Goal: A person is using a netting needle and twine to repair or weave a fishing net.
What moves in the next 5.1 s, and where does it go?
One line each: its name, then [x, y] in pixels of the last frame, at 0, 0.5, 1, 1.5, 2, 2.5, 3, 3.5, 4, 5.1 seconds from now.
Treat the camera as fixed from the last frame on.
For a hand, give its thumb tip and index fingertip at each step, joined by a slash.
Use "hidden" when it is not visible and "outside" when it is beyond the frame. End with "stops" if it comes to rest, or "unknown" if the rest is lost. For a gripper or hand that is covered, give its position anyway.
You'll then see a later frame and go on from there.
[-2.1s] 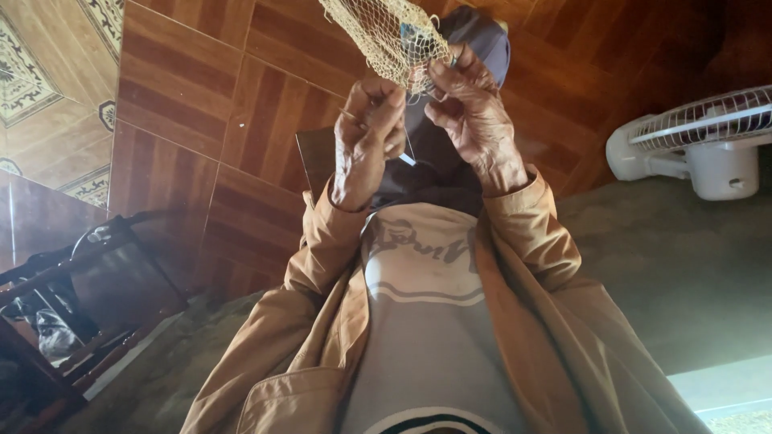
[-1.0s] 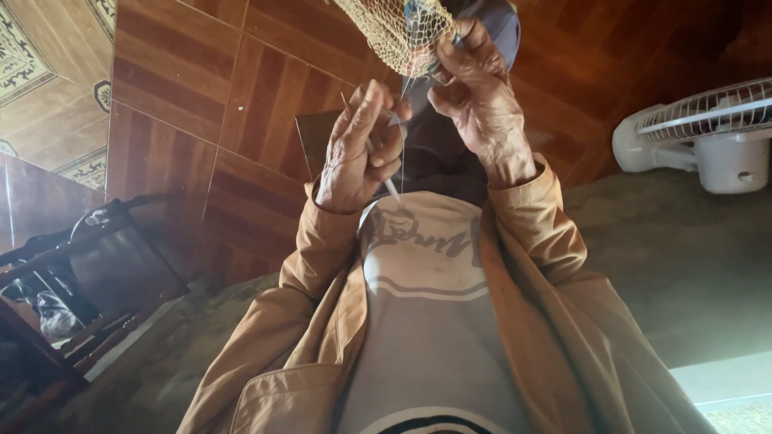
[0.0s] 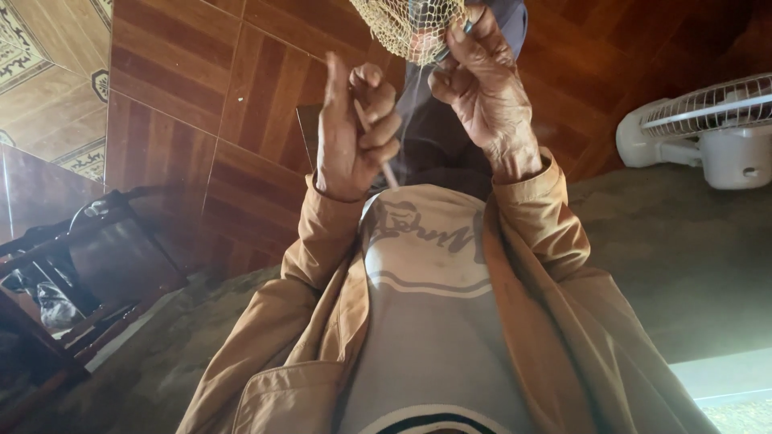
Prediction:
white netting needle: [374, 139] [374, 113] [351, 110] [397, 62] [403, 71] [409, 76] [407, 69] [409, 72] [410, 70] [414, 135]
left hand: [326, 65]/[374, 85] [357, 85]/[405, 77] [391, 91]/[391, 65] [397, 85]/[396, 57] [403, 89]/[401, 69] [412, 92]/[410, 73] [407, 88]/[405, 67] [408, 92]/[408, 68] [409, 87]/[406, 68] [424, 111]/[427, 99]
right hand: [452, 33]/[461, 21] [452, 34]/[462, 15] [435, 47]/[453, 11] [439, 46]/[454, 7] [440, 47]/[458, 17] [438, 49]/[457, 15] [434, 50]/[456, 3] [439, 49]/[468, 36] [435, 51]/[471, 38] [412, 69]/[449, 5]

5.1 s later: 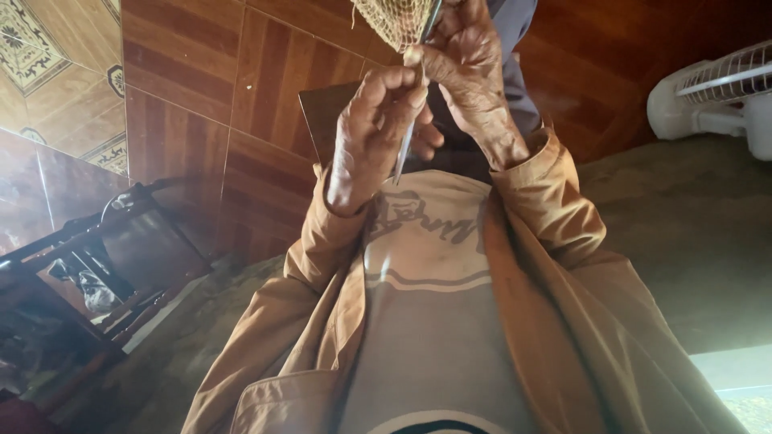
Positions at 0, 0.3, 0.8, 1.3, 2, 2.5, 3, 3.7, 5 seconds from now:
white netting needle: [409, 123] [377, 101] [384, 104] [275, 57] [355, 97] [361, 95] [362, 93] [365, 101] [352, 94]
left hand: [418, 97]/[422, 83] [375, 73]/[386, 56] [385, 82]/[379, 59] [222, 99]/[203, 84] [382, 74]/[382, 54] [386, 75]/[389, 56] [390, 78]/[390, 60] [399, 84]/[396, 63] [384, 75]/[384, 60]
right hand: [407, 50]/outside [429, 24]/outside [427, 34]/[434, 28] [435, 30]/[441, 28] [436, 30]/[438, 27] [431, 30]/[435, 27] [433, 28]/[430, 27] [432, 30]/[427, 26] [430, 38]/[427, 41]

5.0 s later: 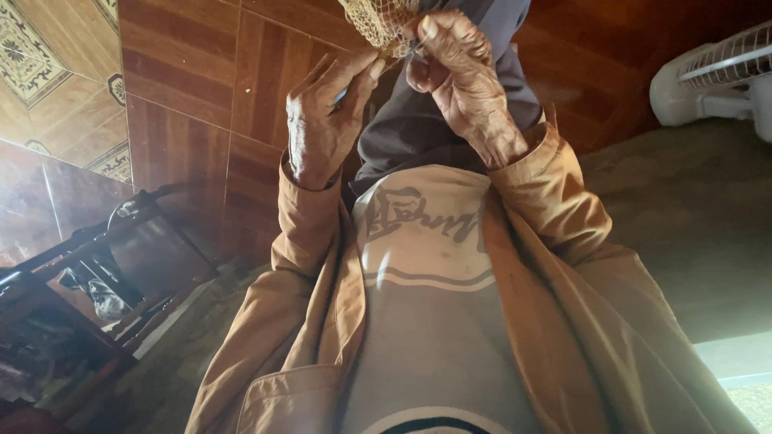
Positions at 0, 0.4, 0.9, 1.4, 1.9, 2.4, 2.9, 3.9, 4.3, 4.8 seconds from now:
beige fishing net: [380, 22] [379, 24] [380, 28] [383, 34] [382, 37] [385, 38] [379, 37] [360, 29] [367, 34] [377, 42]
white netting needle: [347, 90] [351, 93] [350, 94] [351, 96] [364, 89] [365, 87] [360, 81] [361, 78] [361, 78] [352, 109]
left hand: [379, 70]/[379, 54] [381, 73]/[386, 54] [380, 74]/[381, 54] [382, 72]/[380, 53] [386, 73]/[389, 57] [392, 72]/[393, 59] [395, 67]/[393, 59] [399, 50]/[397, 28] [390, 43]/[387, 41] [333, 107]/[342, 104]
right hand: [426, 30]/[423, 33] [426, 28]/[420, 32] [423, 26]/[414, 21] [422, 28]/[421, 15] [421, 29]/[420, 16] [422, 28]/[425, 22] [420, 32]/[421, 28] [407, 50]/[395, 46] [400, 46]/[390, 46] [403, 46]/[398, 57]

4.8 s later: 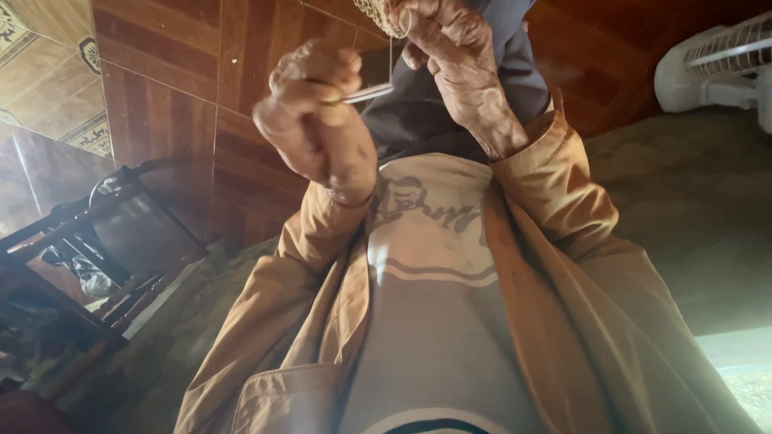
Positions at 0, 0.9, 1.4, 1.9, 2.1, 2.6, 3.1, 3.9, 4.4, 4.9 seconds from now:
beige fishing net: [380, 14] [376, 27] [383, 27] [391, 27] [391, 28] [394, 27] [395, 28] [396, 42] [381, 24] [387, 27]
white netting needle: [356, 96] [370, 96] [378, 102] [395, 105] [396, 103] [397, 114] [388, 113] [362, 107] [332, 82] [337, 87]
left hand: [334, 94]/[345, 90] [332, 48]/[345, 37] [343, 48]/[364, 43] [353, 47]/[379, 51] [361, 47]/[380, 50] [378, 66]/[396, 73] [404, 82]/[415, 73] [399, 81]/[402, 77] [380, 68]/[384, 71] [388, 71]/[395, 69]
right hand: [409, 21]/[403, 33] [399, 28]/[409, 17] [406, 19]/[418, 17] [410, 13]/[426, 31] [410, 13]/[429, 34] [412, 13]/[432, 37] [414, 9]/[434, 42] [406, 34]/[405, 53] [398, 14]/[423, 38] [399, 9]/[418, 27]

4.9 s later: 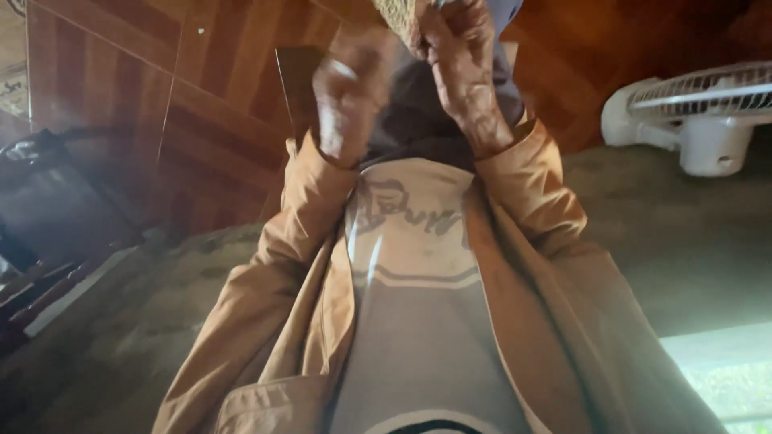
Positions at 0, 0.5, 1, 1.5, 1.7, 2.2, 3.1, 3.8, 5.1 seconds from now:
beige fishing net: [401, 18] [403, 10] [400, 16] [401, 13] [401, 7] [394, 8] [428, 22] outside outside
white netting needle: [344, 70] [359, 97] [358, 97] [342, 90] [327, 105] [408, 110] [395, 91] [412, 54] [404, 52]
yellow-handled scissors: hidden hidden hidden hidden hidden [314, 120] [314, 120] [314, 120] [322, 76]
left hand: [400, 62]/[406, 62] [404, 85]/[410, 90] [397, 79]/[413, 86] [360, 58]/[391, 70] [326, 62]/[361, 71] [441, 90]/[471, 95] [330, 92]/[338, 74] [351, 118]/[344, 96] [320, 94]/[321, 77]
right hand: [416, 2]/[432, 24] [432, 8]/outside [439, 15]/[448, 7] [436, 15]/outside [429, 21]/[451, 3] [460, 112]/[408, 28] [491, 22]/[475, 15] [482, 20]/[471, 13] [476, 20]/[455, 6]

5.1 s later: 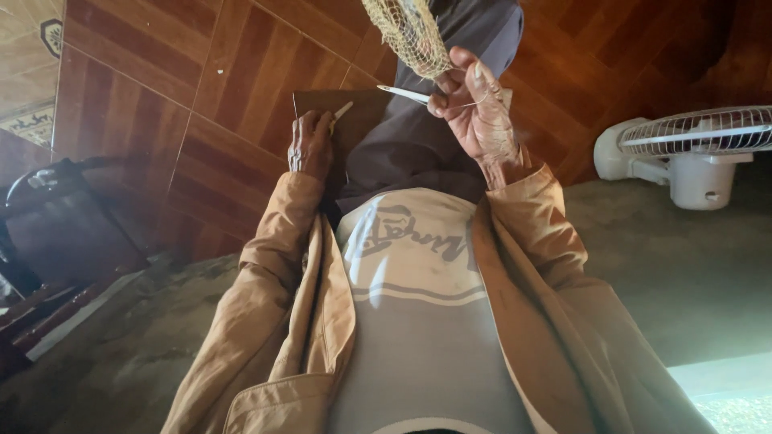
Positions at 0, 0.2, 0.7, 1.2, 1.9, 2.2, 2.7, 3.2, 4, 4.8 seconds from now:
beige fishing net: [410, 34] [411, 36] [427, 34] [429, 38] [431, 42] [431, 41] [441, 41] [440, 42] [440, 45] [442, 49]
white netting needle: [410, 94] [407, 94] [408, 93] [408, 94] [415, 92] [416, 97] [428, 68] [429, 67] [424, 65] [421, 68]
yellow-handled scissors: [339, 115] [332, 112] [326, 120] [334, 117] [353, 113] [512, 133] [588, 94] [613, 89] [597, 85] [596, 83]
left hand: [330, 129]/[332, 113] [332, 128]/[331, 109] [329, 132]/[323, 95] [359, 151]/[365, 125] [338, 130]/[337, 110] [416, 156]/[427, 121] [459, 123]/[464, 98] [452, 114]/[464, 91] [455, 109]/[462, 82] [464, 104]/[469, 87]
right hand: [474, 68]/[456, 57] [476, 65]/[459, 53] [493, 50]/[476, 41] [492, 47]/[477, 36] [495, 51]/[478, 39] [500, 53]/[481, 39] [506, 53]/[475, 35] [506, 52]/[476, 42] [502, 53]/[473, 46] [498, 56]/[469, 55]

